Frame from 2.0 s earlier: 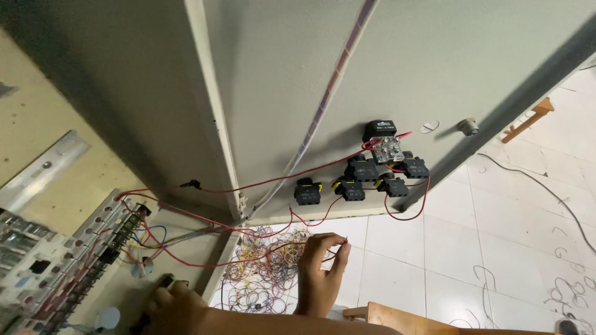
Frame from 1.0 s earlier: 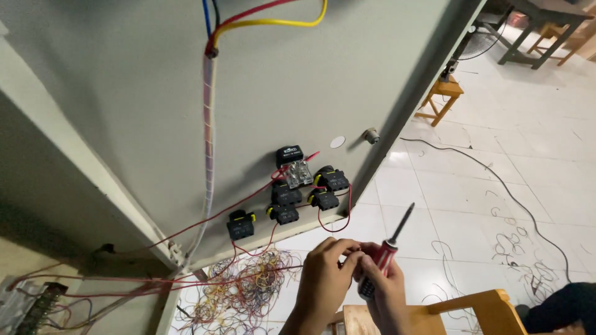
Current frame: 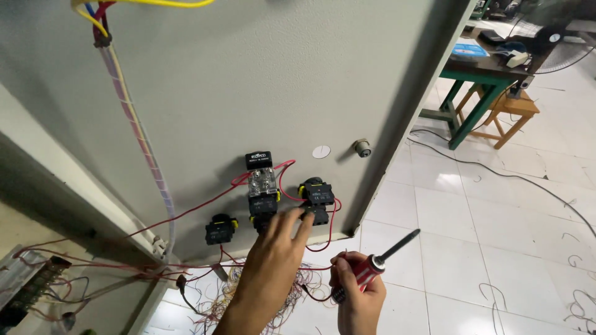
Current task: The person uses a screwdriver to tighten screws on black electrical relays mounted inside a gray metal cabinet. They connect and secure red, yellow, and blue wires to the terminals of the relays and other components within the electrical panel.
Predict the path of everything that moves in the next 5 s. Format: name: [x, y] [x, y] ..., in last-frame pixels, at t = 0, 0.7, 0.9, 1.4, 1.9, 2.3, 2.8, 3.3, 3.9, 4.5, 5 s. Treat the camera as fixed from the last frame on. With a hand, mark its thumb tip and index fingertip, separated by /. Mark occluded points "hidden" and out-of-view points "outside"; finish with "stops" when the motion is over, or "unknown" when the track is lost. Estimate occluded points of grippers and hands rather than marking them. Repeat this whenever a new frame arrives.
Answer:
red-handled screwdriver: [371, 267] [358, 257] [354, 263] [354, 271] [355, 275] [355, 276] [362, 275] [354, 284] [350, 277] [364, 265] [372, 265]
long thin red wire: [312, 269] [316, 271] [315, 276] [317, 287] [316, 294] [318, 294] [324, 291] [316, 294] [316, 288] [234, 273] [229, 279]
gray metal cabinet door: [256, 116] [265, 121] [269, 121] [281, 131] [284, 128] [284, 132] [287, 132] [294, 136] [292, 145] [291, 146] [292, 158]
left hand: [281, 249]/[309, 213] [315, 239]/[322, 235] [313, 250]/[321, 244] [310, 265]/[320, 265] [305, 264]/[310, 274] [311, 270]/[307, 281] [320, 269]/[318, 272] [320, 275]/[324, 271] [318, 273]/[322, 272] [323, 277]/[328, 269] [326, 276]/[328, 273]
right hand: [341, 262]/[344, 259] [340, 268]/[339, 258] [339, 276]/[339, 266] [345, 291]/[349, 287] [346, 298]/[351, 294] [345, 296]/[360, 297] [343, 289]/[340, 273] [338, 290]/[342, 292] [342, 290]/[348, 295] [346, 286]/[348, 275] [342, 273]/[347, 276]

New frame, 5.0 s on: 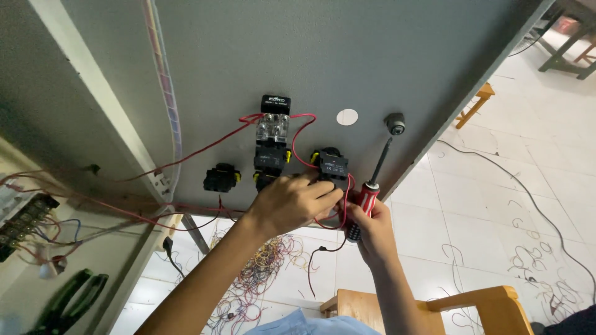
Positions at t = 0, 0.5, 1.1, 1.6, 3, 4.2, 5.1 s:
red-handled screwdriver: [369, 193] [367, 191] [397, 259] [372, 287] [360, 275] [343, 261] [338, 261]
long thin red wire: [233, 212] [230, 215] [234, 215] [237, 211] [237, 208] [236, 201] [251, 204]
gray metal cabinet door: [303, 79] [299, 80] [298, 91] [306, 93] [305, 100] [294, 89] [295, 90]
left hand: [331, 198]/[333, 195] [332, 201]/[340, 193] [329, 195]/[330, 195] [334, 194]/[332, 197] [334, 182]/[327, 202] [340, 183]/[328, 200] [346, 189]/[336, 200]
right hand: [341, 202]/[346, 205] [337, 206]/[349, 198] [375, 284]/[380, 250] [383, 315]/[370, 283] [383, 309]/[352, 279] [356, 266]/[326, 258] [351, 277]/[324, 266]

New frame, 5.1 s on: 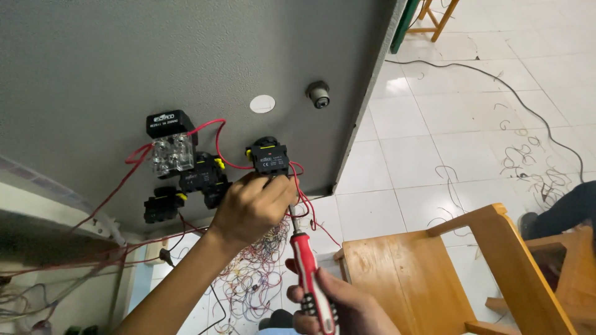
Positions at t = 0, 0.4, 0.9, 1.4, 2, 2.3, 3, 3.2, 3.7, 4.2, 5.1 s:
red-handled screwdriver: [304, 258] [297, 263] [302, 263] [305, 262] [308, 261] [316, 241] [332, 201] [329, 198] [334, 235] [301, 280] [325, 195]
long thin red wire: [189, 232] [185, 233] [185, 237] [184, 234] [185, 234] [185, 238] [279, 215] [279, 214] [281, 236] [200, 284] [185, 226]
gray metal cabinet door: [196, 84] [191, 88] [194, 91] [193, 90] [195, 88] [196, 86] [188, 81] [187, 79] [185, 82] [193, 89] [161, 59]
left hand: [294, 180]/[287, 194] [293, 181]/[279, 203] [292, 183]/[286, 195] [294, 181]/[285, 199] [294, 183]/[289, 195] [294, 184]/[284, 202] [283, 190]/[285, 189] [272, 191]/[278, 190] [267, 197]/[279, 193] [278, 276]/[286, 267] [250, 140]/[257, 139]
right hand: [320, 272]/[292, 265] [316, 279]/[282, 275] [318, 275]/[287, 273] [319, 273]/[296, 275] [312, 268]/[293, 279] unknown

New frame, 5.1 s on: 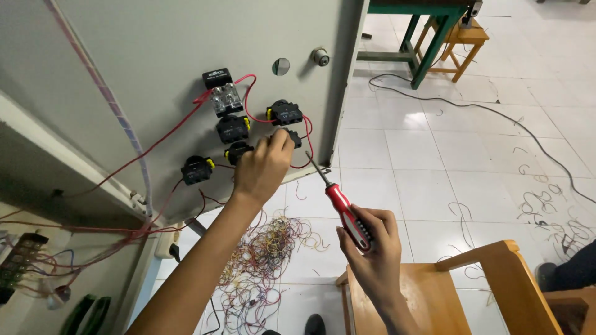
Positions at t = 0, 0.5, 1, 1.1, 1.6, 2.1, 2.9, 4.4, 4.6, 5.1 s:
red-handled screwdriver: [339, 200] [327, 189] [324, 190] [323, 192] [320, 194] [325, 195] [322, 197] [319, 201] stops
long thin red wire: [207, 214] [205, 208] [205, 209] [205, 210] [195, 217] [198, 215] [197, 214] [189, 219] stops
left hand: [275, 144]/[281, 144] [279, 144]/[284, 142] [282, 150]/[289, 144] [282, 150]/[288, 144] [282, 153]/[289, 151] [278, 150]/[283, 158] [276, 149]/[282, 162] stops
right hand: [342, 230]/[353, 207] [329, 223]/[341, 206] [325, 231]/[340, 232] [328, 232]/[337, 239] [316, 261]/[331, 252] [339, 241]/[334, 242] [324, 250]/[330, 250] [320, 233]/[329, 239] [321, 235]/[335, 243] [319, 232]/[326, 244]

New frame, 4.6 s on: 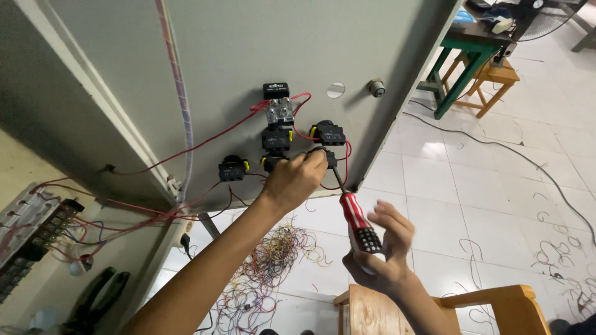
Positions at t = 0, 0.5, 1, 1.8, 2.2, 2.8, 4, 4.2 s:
red-handled screwdriver: [353, 212] [352, 211] [431, 256] [312, 275] [337, 251] [352, 247] [347, 272] [354, 268]
long thin red wire: [222, 215] [224, 213] [225, 212] [212, 250] [296, 230] [313, 235] [301, 270] [306, 268]
gray metal cabinet door: [279, 74] [277, 76] [281, 65] [278, 63] [284, 62] [300, 78] [302, 110] [303, 112]
left hand: [311, 160]/[314, 171] [310, 160]/[314, 173] [296, 174]/[323, 153] [297, 223]/[296, 188] [309, 165]/[323, 150] [322, 194]/[330, 193] [326, 242]/[332, 239] [326, 244]/[338, 239]
right hand: [350, 246]/[365, 255] [349, 242]/[358, 254] [438, 249]/[461, 255] [301, 241]/[298, 242] [338, 219]/[336, 217] [347, 225]/[343, 223] [335, 247]/[336, 245] [336, 247]/[337, 247]

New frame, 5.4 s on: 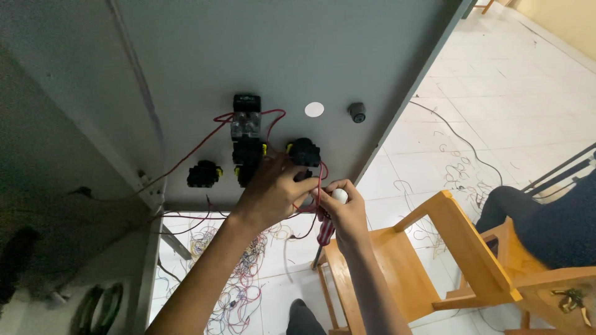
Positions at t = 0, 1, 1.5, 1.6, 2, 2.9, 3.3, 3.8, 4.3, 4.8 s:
red-handled screwdriver: [328, 228] [358, 238] [324, 244] [316, 248] [321, 253] [315, 249] [322, 253] [314, 251] [317, 247] [321, 248]
long thin red wire: [292, 215] [291, 219] [293, 217] [295, 217] [220, 214] [221, 213] stops
left hand: [311, 184]/[314, 186] [304, 183]/[313, 181] [295, 185]/[312, 181] [294, 184]/[312, 181] [297, 181]/[313, 180] [296, 168]/[305, 182] stops
right hand: [313, 190]/[325, 190] [359, 271]/[401, 277] [312, 284]/[336, 289] [306, 295]/[328, 278] [332, 277]/[308, 263] [329, 256]/[302, 243] [343, 257]/[310, 262] [329, 258]/[303, 257] [327, 268]/[306, 261] [337, 254]/[311, 267]

